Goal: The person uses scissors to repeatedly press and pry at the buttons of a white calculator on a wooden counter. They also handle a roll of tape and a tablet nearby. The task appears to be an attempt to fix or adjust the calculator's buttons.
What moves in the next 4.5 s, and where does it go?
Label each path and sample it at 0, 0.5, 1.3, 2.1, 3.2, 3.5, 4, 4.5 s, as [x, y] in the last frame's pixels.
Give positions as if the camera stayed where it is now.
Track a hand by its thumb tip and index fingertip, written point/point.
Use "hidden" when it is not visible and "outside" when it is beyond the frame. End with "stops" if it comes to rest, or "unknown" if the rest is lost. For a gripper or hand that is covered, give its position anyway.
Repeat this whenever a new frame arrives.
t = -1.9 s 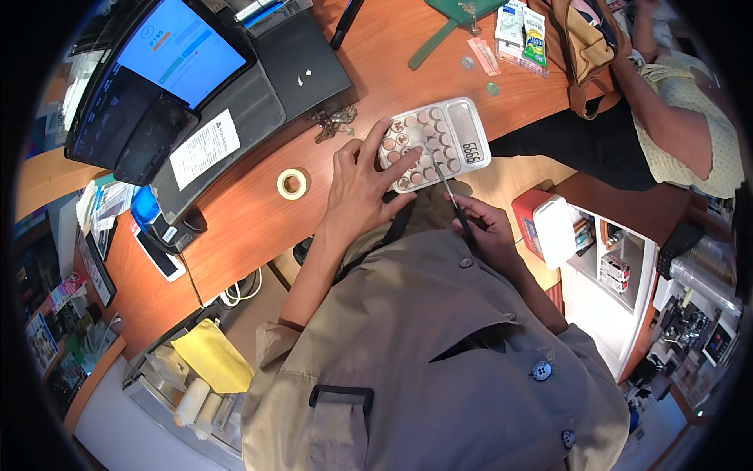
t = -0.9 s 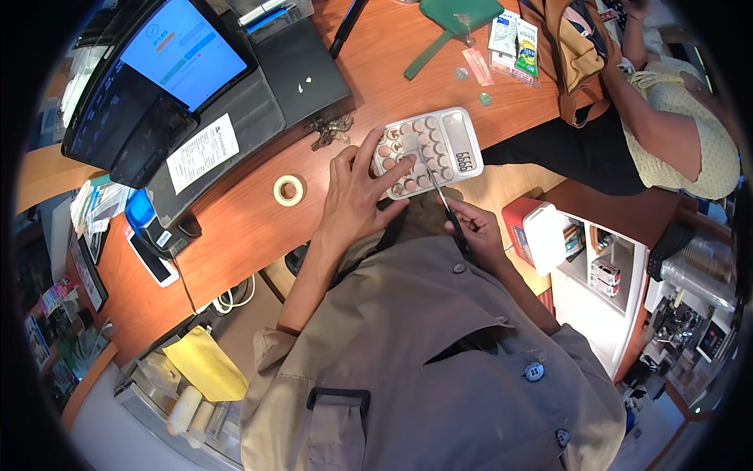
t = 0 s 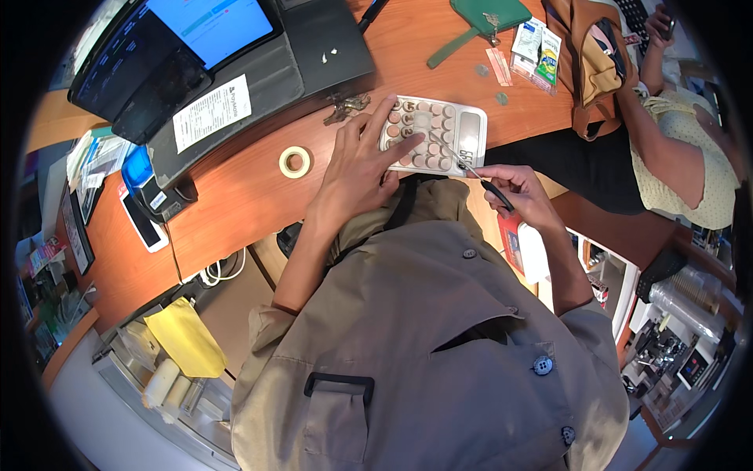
white calculator with round keys: [433, 138] [433, 136] [433, 136] [429, 171] [430, 167] stops
black-handled scissors: [478, 178] [471, 170] [491, 106] [450, 159] [484, 197] [478, 191] [475, 187] [473, 186]
left hand: [388, 173]/[420, 140] [387, 172]/[419, 141] [404, 168]/[418, 133] [412, 192]/[428, 161] [418, 189]/[428, 159] [417, 185]/[429, 155] stops
right hand: [483, 195]/[468, 175] [484, 189]/[468, 167] [494, 133]/[486, 105] [459, 181]/[447, 153] [493, 215]/[474, 191] [485, 211]/[470, 181] [484, 209]/[470, 179] [478, 210]/[468, 181]

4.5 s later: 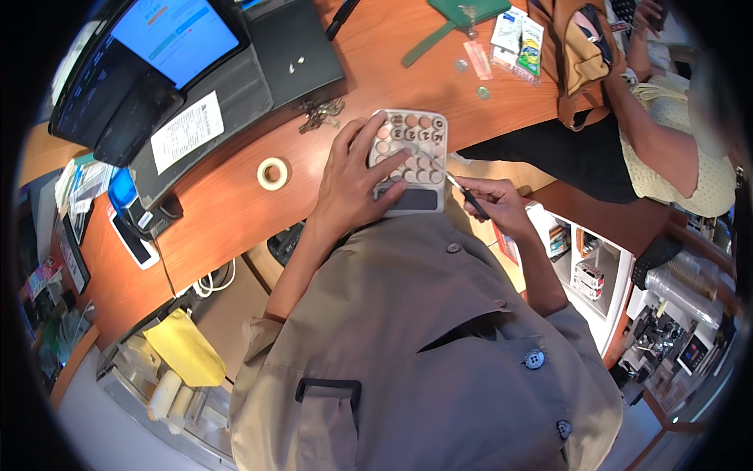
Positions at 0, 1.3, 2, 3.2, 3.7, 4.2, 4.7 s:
white calculator with round keys: [408, 162] [403, 162] [408, 158] [402, 149] stops
black-handled scissors: [456, 184] [428, 82] [461, 129] [461, 188] [463, 183] [466, 184] [483, 146]
left hand: [398, 184]/[408, 156] [393, 195]/[396, 148] [364, 182]/[368, 123] [387, 193]/[418, 152] [387, 193]/[417, 152] [384, 191]/[418, 154] [378, 189]/[418, 153]
right hand: [463, 208]/[451, 179] [433, 111]/[433, 76] [463, 148]/[457, 125] [466, 210]/[454, 178] [467, 208]/[459, 175] [472, 206]/[462, 179] [479, 175]/[476, 151]

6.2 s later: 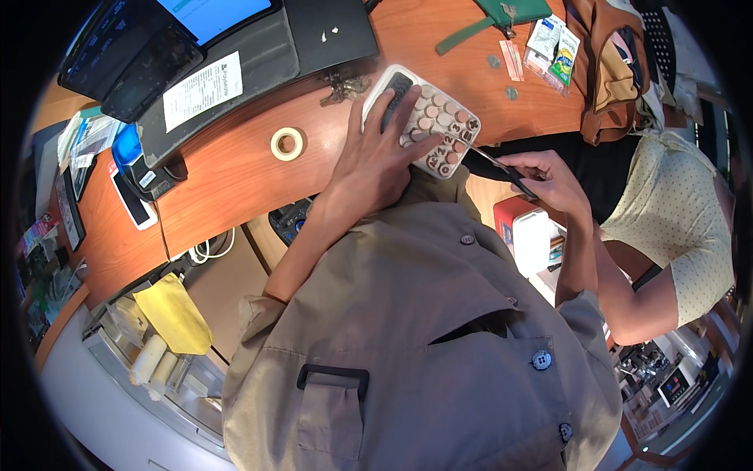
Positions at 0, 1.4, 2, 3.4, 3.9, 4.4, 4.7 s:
white calculator with round keys: [421, 121] [407, 132] [408, 133] hidden [407, 133] stops
black-handled scissors: [500, 166] [468, 188] [471, 176] [463, 182] [487, 161] [467, 147] [458, 148]
left hand: [395, 159]/[436, 140] [386, 178]/[415, 162] [387, 177]/[415, 162] unknown
right hand: [518, 181]/[499, 159] [482, 206]/[465, 188] [494, 201]/[482, 181] [479, 208]/[468, 176] [500, 193]/[488, 155] [496, 171]/[472, 133] [493, 175]/[469, 136]

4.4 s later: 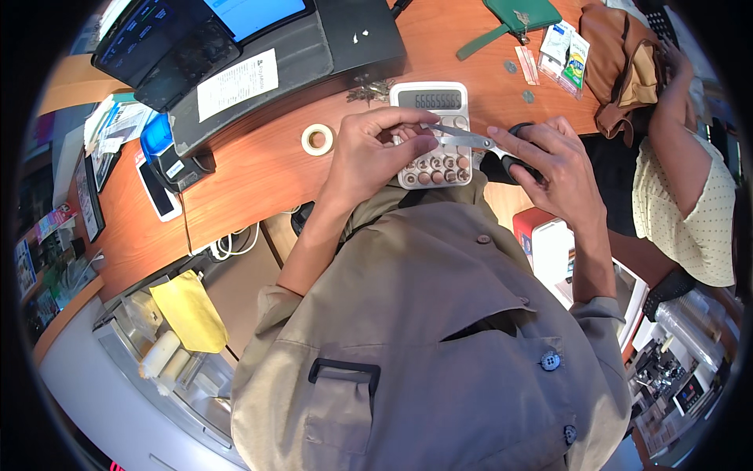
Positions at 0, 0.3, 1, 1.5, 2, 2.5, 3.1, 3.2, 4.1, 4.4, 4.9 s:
black-handled scissors: [488, 145] [480, 145] [514, 122] [488, 102] stops
left hand: [429, 143]/[433, 119] [422, 126]/[421, 121] [352, 10]/[315, 26] [336, 10]/[324, 10] [426, 154]/[434, 143] [428, 160]/[429, 149] [431, 158]/[426, 151] [432, 158]/[426, 152] [428, 155]/[433, 144] [429, 159]/[435, 146] [425, 154]/[429, 143]
right hand: [516, 168]/[493, 131] [513, 172]/[490, 134] [524, 154]/[522, 116] [495, 122]/[495, 106] [439, 159]/[442, 150] [445, 160]/[446, 150] [442, 160]/[450, 151] [442, 160]/[449, 151] [468, 146]/[467, 138] [455, 157]/[447, 148] [440, 162]/[444, 154]

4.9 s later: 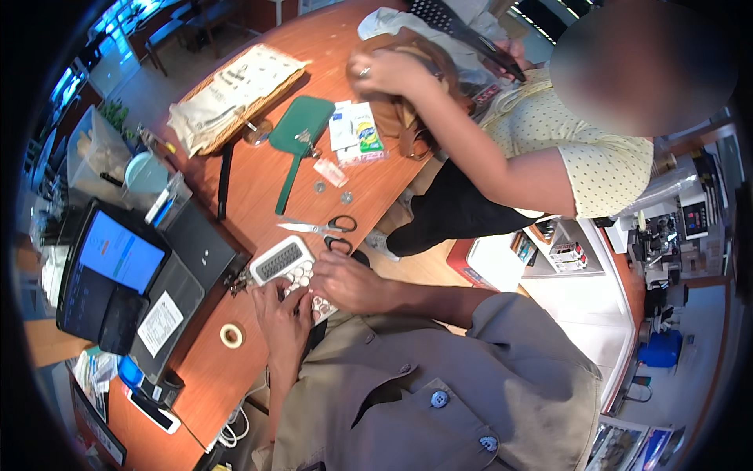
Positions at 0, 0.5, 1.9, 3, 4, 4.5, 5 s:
black-handled scissors: [320, 230] [320, 230] [320, 230] [328, 222] [361, 298] [356, 293] [353, 306]
left hand: [307, 298]/[303, 290] [308, 300]/[304, 293] [291, 291]/[291, 282] [286, 296]/[268, 295] [289, 289]/[285, 287] [288, 301]/[284, 294] [299, 305]/[291, 298]
right hand: [321, 296]/[320, 288] [322, 292]/[320, 285] [324, 273]/[321, 268] [345, 232]/[334, 219] [383, 312]/[363, 297] [376, 298]/[360, 297] [374, 304]/[359, 307]

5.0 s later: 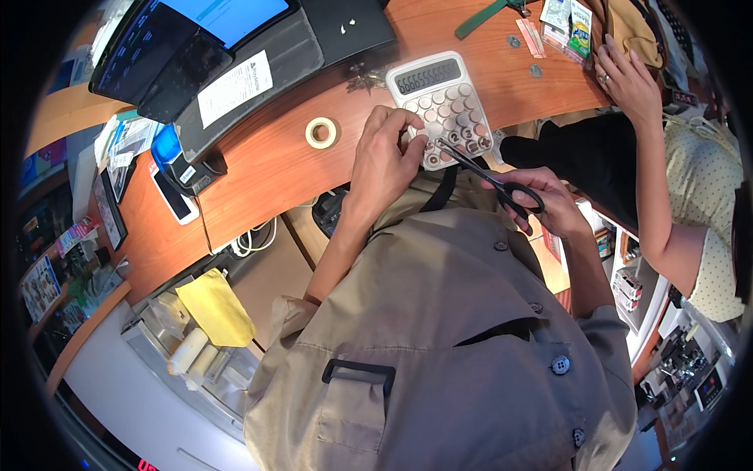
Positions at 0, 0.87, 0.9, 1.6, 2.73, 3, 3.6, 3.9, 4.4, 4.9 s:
black-handled scissors: [489, 178] [484, 173] [484, 173] [484, 172] [478, 170] [476, 171] [462, 182] [451, 186] stops
right hand: [512, 191]/[486, 183] [498, 190]/[480, 176] [498, 189]/[480, 175] [499, 191]/[480, 169] [501, 184]/[473, 173] [500, 190]/[470, 176] [471, 209]/[455, 190] [456, 213]/[445, 189] [446, 216]/[441, 184] [447, 212]/[443, 184]

